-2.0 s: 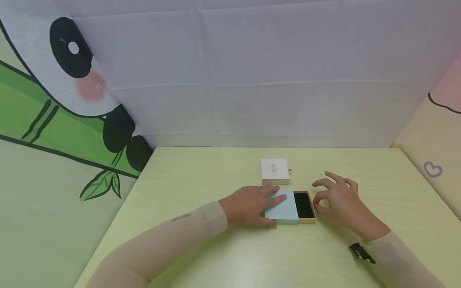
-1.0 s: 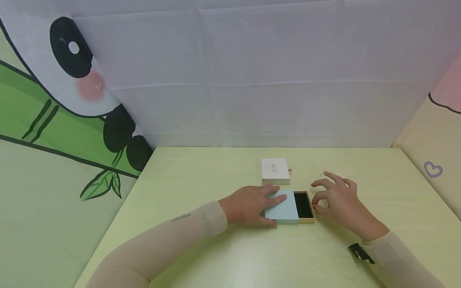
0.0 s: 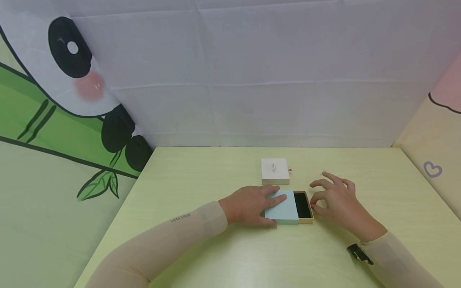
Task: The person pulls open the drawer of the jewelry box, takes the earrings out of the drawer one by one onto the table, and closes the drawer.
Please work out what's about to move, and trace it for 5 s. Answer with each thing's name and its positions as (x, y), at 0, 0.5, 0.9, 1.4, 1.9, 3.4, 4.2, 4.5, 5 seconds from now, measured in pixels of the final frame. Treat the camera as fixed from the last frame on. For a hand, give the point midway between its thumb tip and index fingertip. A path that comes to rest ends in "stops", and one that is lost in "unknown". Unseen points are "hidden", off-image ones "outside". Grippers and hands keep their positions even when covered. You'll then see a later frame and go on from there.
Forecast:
black-lined drawer of the light blue jewelry box: (304, 206) (305, 202) (305, 202) (305, 200) (302, 210) (297, 218) (299, 211) stops
left hand: (274, 209) (276, 206) (276, 205) (276, 204) (273, 212) (269, 219) (272, 213) stops
right hand: (306, 207) (307, 204) (306, 203) (306, 202) (302, 211) (297, 219) (299, 212) stops

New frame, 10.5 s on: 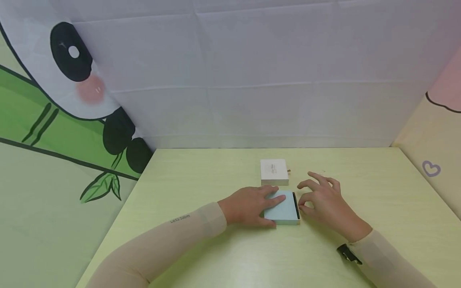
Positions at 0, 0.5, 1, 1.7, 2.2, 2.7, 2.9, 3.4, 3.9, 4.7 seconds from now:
left hand: (273, 209) (273, 209) (273, 209) (273, 209) (273, 209) (273, 208) (273, 207) (272, 208) (269, 204) (259, 196)

